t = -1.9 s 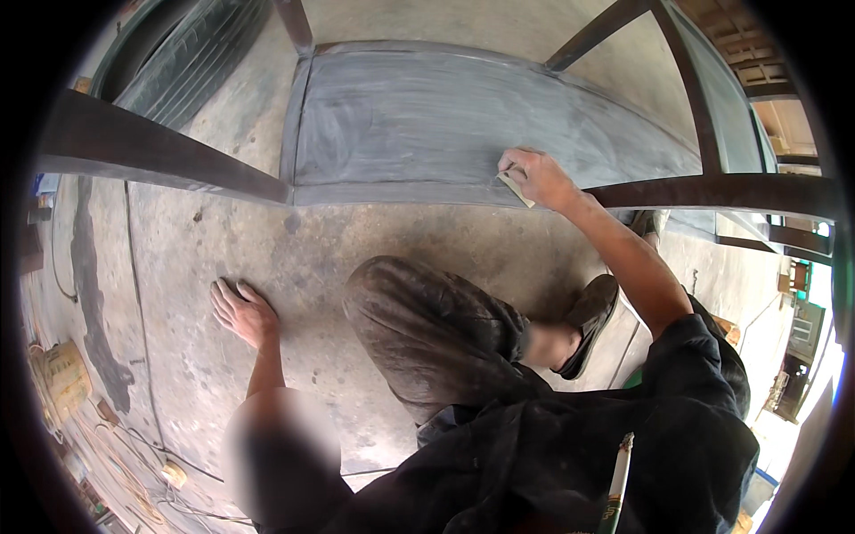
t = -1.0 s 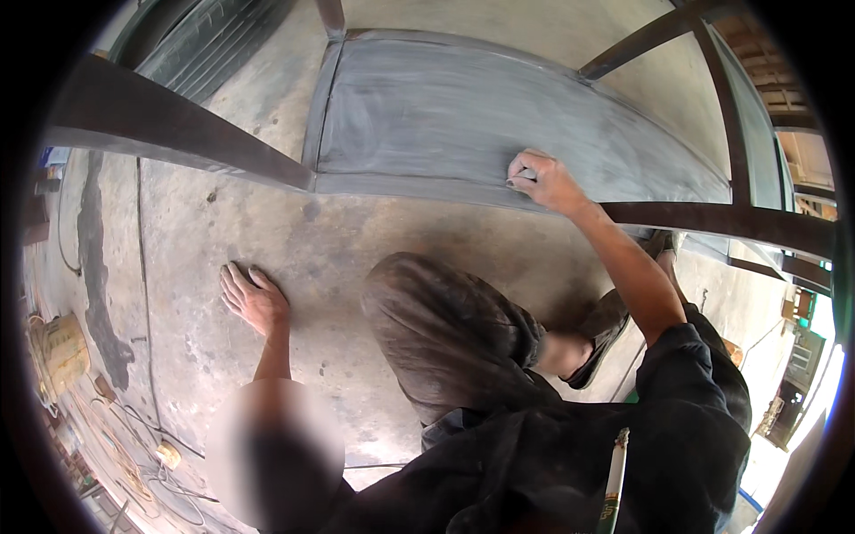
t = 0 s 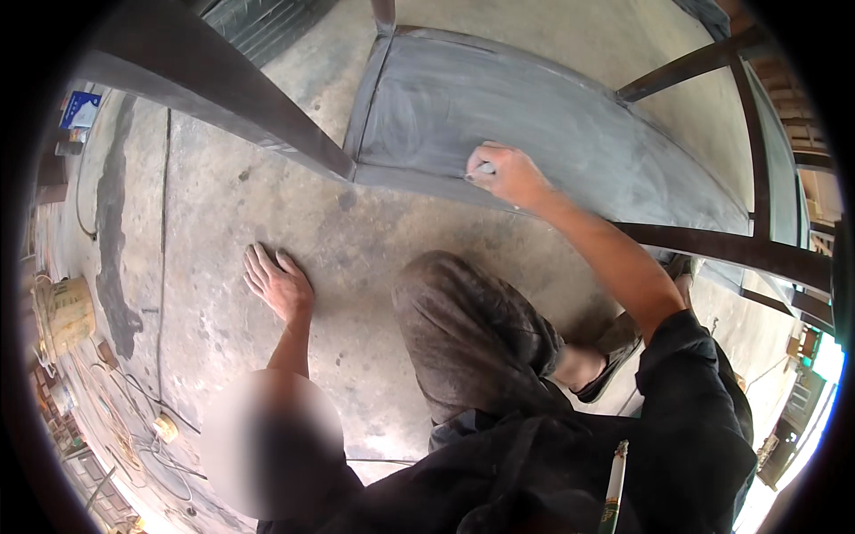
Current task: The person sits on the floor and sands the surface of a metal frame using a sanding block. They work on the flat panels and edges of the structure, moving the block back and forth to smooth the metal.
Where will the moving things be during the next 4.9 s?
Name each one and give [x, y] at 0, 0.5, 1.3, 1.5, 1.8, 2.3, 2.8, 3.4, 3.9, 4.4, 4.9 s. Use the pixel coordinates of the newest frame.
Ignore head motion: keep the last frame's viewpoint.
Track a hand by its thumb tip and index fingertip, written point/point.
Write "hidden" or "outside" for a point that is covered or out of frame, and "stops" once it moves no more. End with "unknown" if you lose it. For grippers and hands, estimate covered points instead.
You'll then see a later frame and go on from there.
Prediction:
sandpaper-wrapped sanding block: [485, 170] [505, 174] [399, 155] [381, 156] [410, 161] [472, 171] [517, 165] [516, 166] [455, 158] [543, 256] [566, 249]
right hand: [481, 176]/[484, 175] [482, 176]/[484, 173] [388, 159]/[387, 154] [378, 160]/[376, 156] [412, 162]/[411, 162] [471, 174]/[474, 171] [499, 165]/[500, 162] [495, 167]/[497, 163] [454, 162]/[453, 160] [543, 243]/[548, 242] [585, 243]/[580, 240]

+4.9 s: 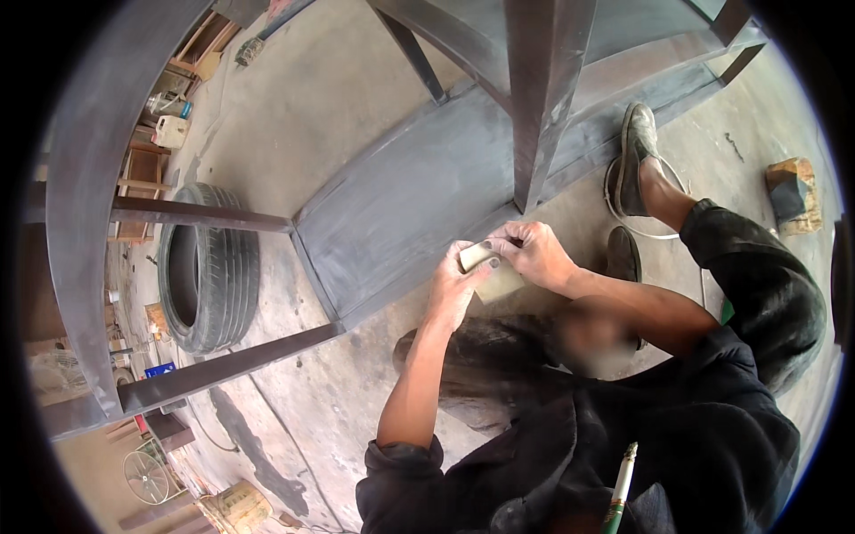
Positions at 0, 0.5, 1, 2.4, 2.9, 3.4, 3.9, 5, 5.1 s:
sandpaper-wrapped sanding block: [486, 264] [467, 261] [470, 226] [488, 204] [498, 197] [452, 228] [485, 291] [477, 290] [458, 312]
left hand: [493, 261]/[483, 248] [459, 251]/[464, 243] [478, 215]/[476, 209] [496, 205]/[491, 205] [504, 196]/[499, 198] [454, 229]/[450, 229] [467, 286]/[460, 270] [460, 296]/[459, 289] [435, 308]/[440, 303]
right hand: [495, 247]/[493, 246] [546, 202]/[547, 213] [532, 163]/[528, 156] [530, 163]/[528, 155] [529, 165]/[527, 156] [529, 165]/[527, 157] [520, 286]/[501, 273] [467, 307]/[448, 285] [469, 340]/[427, 298]

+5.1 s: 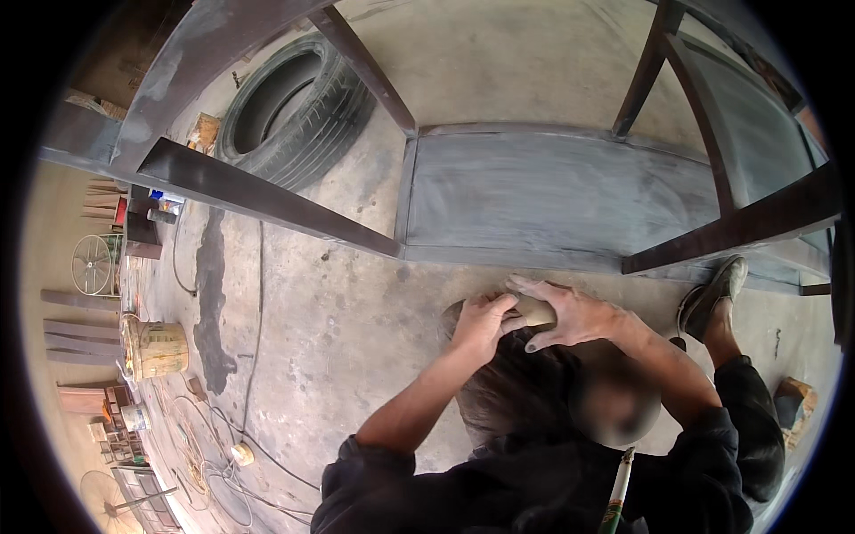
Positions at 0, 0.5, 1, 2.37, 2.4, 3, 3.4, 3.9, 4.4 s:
sandpaper-wrapped sanding block: [530, 311] [578, 158] [595, 141] [453, 128] [461, 128] [454, 123] [462, 131] [445, 128] [441, 138]
left hand: [511, 294]/[514, 292] [329, 304]/[314, 303] [322, 313]/[306, 314] [331, 309]/[312, 307] [330, 311]/[311, 309] [338, 301]/[318, 298] [334, 305]/[314, 303] stops
right hand: [529, 342]/[516, 280] [580, 170]/[582, 141] [594, 156]/[601, 136] [463, 143]/[453, 123] [468, 143]/[458, 124] [457, 136]/[450, 118] [466, 147]/[458, 126] [447, 142]/[441, 122] [451, 143]/[434, 124]

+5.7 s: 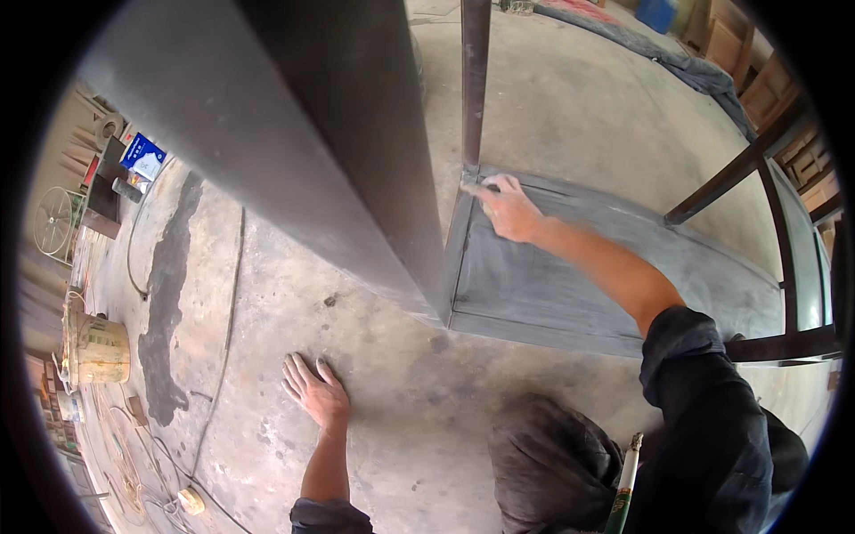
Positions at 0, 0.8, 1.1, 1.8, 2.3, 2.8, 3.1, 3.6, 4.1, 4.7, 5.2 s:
sandpaper-wrapped sanding block: [481, 191] hidden hidden [464, 239] hidden hidden hidden [486, 206] [486, 210] [532, 209] [567, 209]
right hand: [486, 208]/[465, 187] [483, 251]/[453, 233] [476, 280]/[447, 267] [481, 271]/[453, 255] [492, 304]/[462, 284] [487, 318]/[460, 296] [485, 291]/[462, 264] [502, 226]/[482, 198] [496, 214]/[480, 186] [487, 293]/[464, 267] [566, 226]/[567, 200]

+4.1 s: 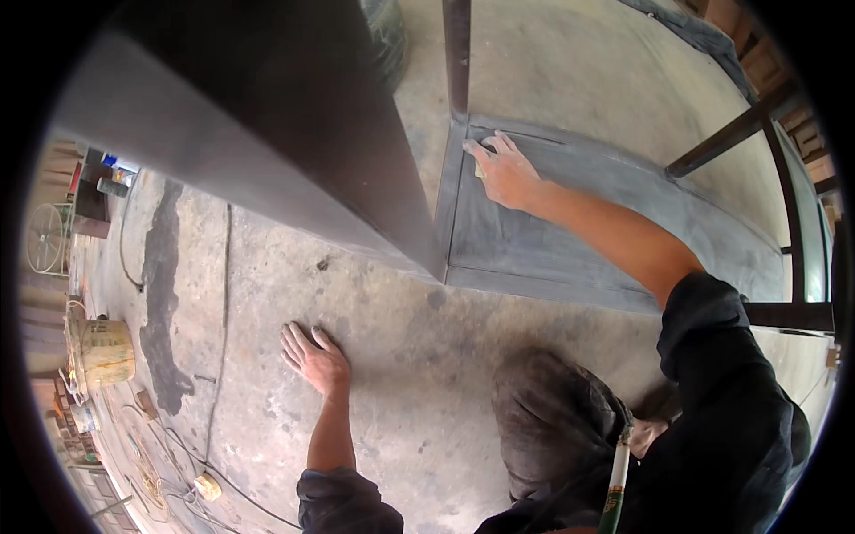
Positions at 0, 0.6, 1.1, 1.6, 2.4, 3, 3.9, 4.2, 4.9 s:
sandpaper-wrapped sanding block: [478, 160] [527, 158] [564, 158] [526, 144] [518, 143] [509, 154] [506, 167] [503, 171] [561, 203]
right hand: [489, 164]/[471, 136] [483, 245]/[458, 219] [563, 176]/[563, 150] [535, 151]/[517, 135] [518, 165]/[513, 139] [509, 177]/[505, 146] [508, 188]/[499, 165] [501, 197]/[495, 167] [549, 208]/[546, 182]

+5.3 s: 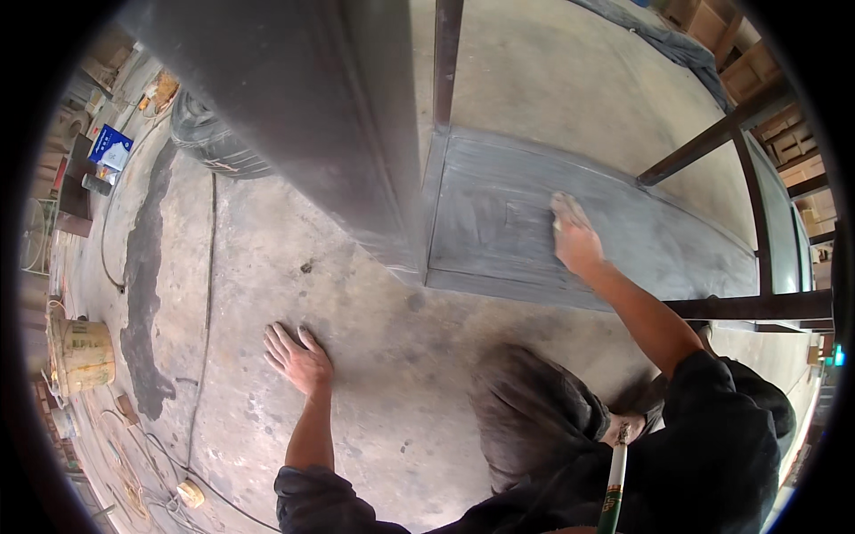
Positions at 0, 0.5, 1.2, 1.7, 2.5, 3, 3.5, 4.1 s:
sandpaper-wrapped sanding block: [560, 216] [565, 225] [481, 215] [513, 229] [469, 226] [490, 244] [511, 259] [466, 266]
right hand: [555, 224]/[554, 200] [562, 234]/[561, 207] [487, 225]/[478, 196] [522, 245]/[514, 217] [482, 245]/[473, 215] [500, 260]/[486, 230] [514, 277]/[506, 250] [473, 280]/[463, 253]

